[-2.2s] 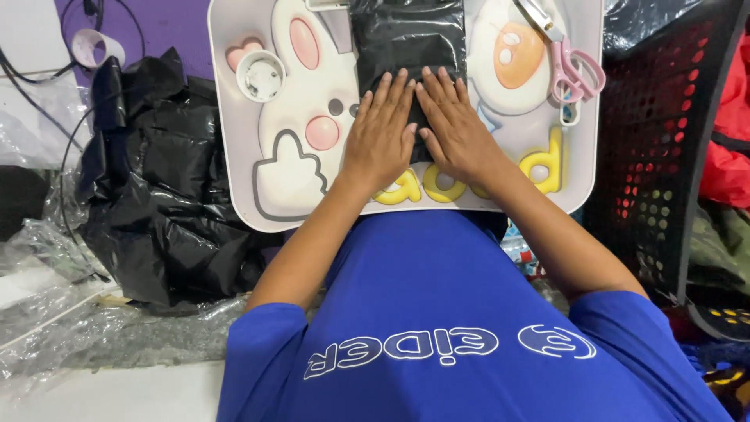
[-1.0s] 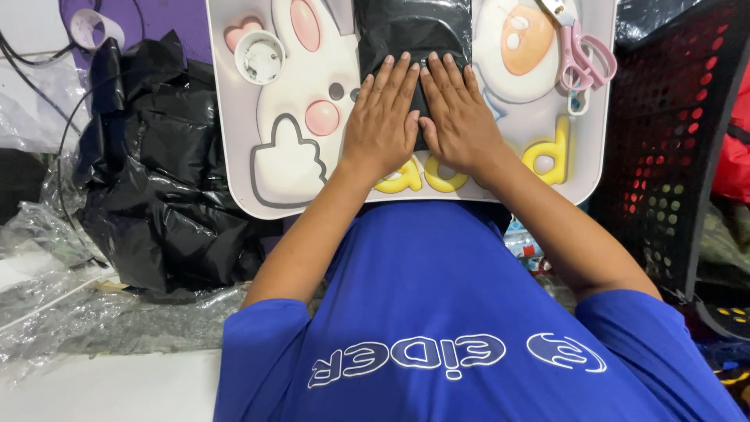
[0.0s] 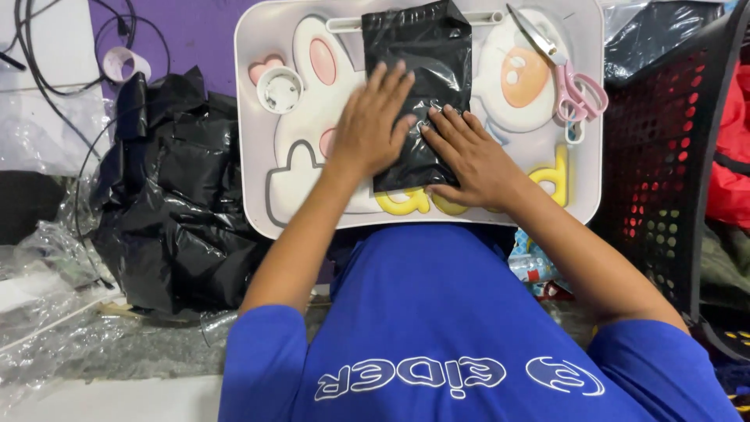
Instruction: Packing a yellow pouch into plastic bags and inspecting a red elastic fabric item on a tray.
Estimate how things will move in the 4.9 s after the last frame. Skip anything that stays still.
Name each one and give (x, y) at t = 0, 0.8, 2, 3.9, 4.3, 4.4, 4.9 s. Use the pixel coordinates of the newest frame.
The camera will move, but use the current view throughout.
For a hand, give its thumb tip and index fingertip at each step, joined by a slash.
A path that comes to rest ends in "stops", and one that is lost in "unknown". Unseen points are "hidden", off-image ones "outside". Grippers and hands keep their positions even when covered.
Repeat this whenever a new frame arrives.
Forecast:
black plastic package: (418, 96) (419, 109) (423, 90) (427, 94) (412, 81) (428, 96) (207, 186)
left hand: (415, 115)/(412, 72) (370, 146)/(395, 121) (392, 87)/(365, 102) unknown
right hand: (428, 186)/(424, 127) (448, 162)/(431, 117) (454, 94)/(464, 67) (447, 120)/(434, 77) (470, 99)/(453, 84) (477, 80)/(488, 61) (501, 106)/(495, 103)

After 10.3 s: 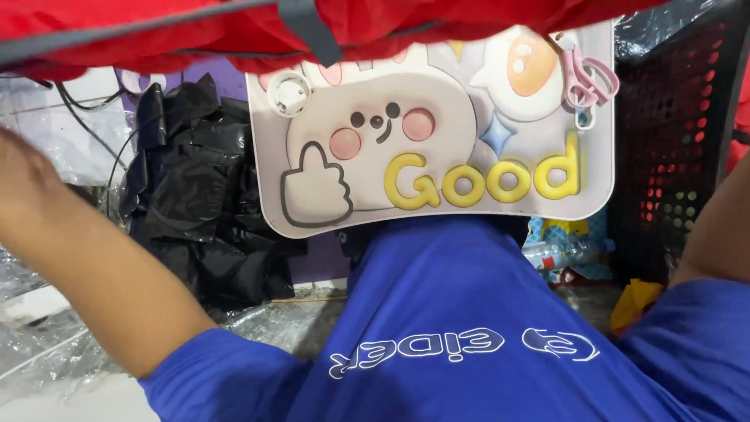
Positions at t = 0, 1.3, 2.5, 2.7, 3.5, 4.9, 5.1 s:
red fabric cover with gray elastic trim: (316, 26) (408, 143) (393, 150) (397, 148) (400, 151) (391, 167) (389, 172)
left hand: (39, 60)/outside (348, 173)/(344, 163) (357, 271)/(353, 266) (414, 249)/(405, 256) (469, 173)/(468, 168) (461, 201)/(458, 189) (439, 206)/(444, 211)
right hand: (672, 46)/(645, 10) (568, 147)/(591, 141) (547, 142)/(548, 146) (546, 147)/(544, 151) (501, 184)/(509, 192) (491, 198)/(492, 198) (493, 204)/(491, 199)

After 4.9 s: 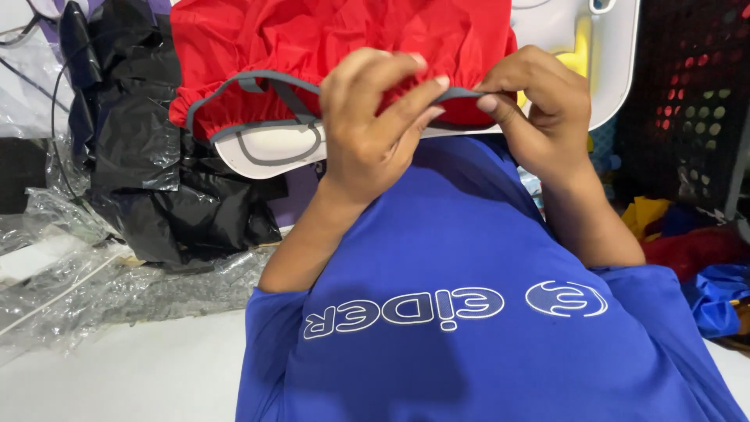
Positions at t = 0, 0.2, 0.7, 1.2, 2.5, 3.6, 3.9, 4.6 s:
red fabric cover with gray elastic trim: (346, 56) (345, 64) (339, 75) (366, 50) (385, 68) (429, 54) (437, 50) (422, 73)
left hand: (440, 98)/(434, 79) (411, 105)/(420, 113) (394, 107)/(395, 127) (326, 99)/(343, 104) (323, 85)/(330, 90) (340, 84)/(348, 93) (332, 82)/(340, 89) (315, 75)/(321, 105)
right hand: (480, 91)/(482, 93) (483, 100)/(481, 95) (477, 94)/(489, 84) (573, 39)/(583, 58) (538, 36)/(549, 52) (608, 9)/(614, 41) (610, 21)/(604, 22) (519, 56)/(518, 55)

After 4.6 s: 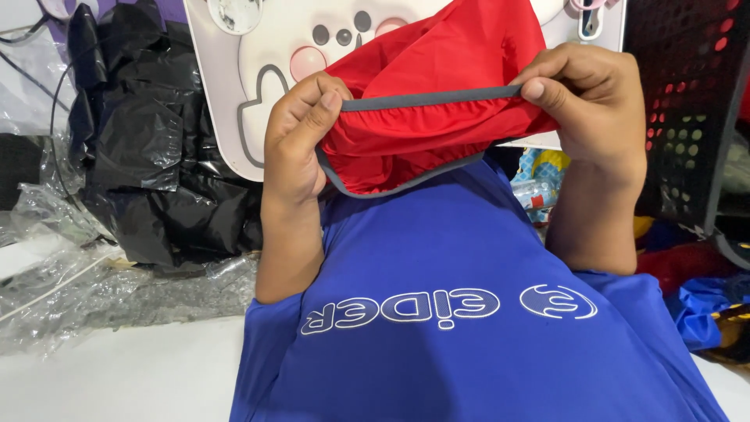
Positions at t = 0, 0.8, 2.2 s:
red fabric cover with gray elastic trim: (434, 94) (464, 54) (456, 91)
left hand: (337, 92)/(340, 119) (298, 97)/(311, 112) (365, 126)/(371, 138)
right hand: (521, 83)/(520, 82) (718, 0)/(695, 32) (477, 113)/(482, 106)

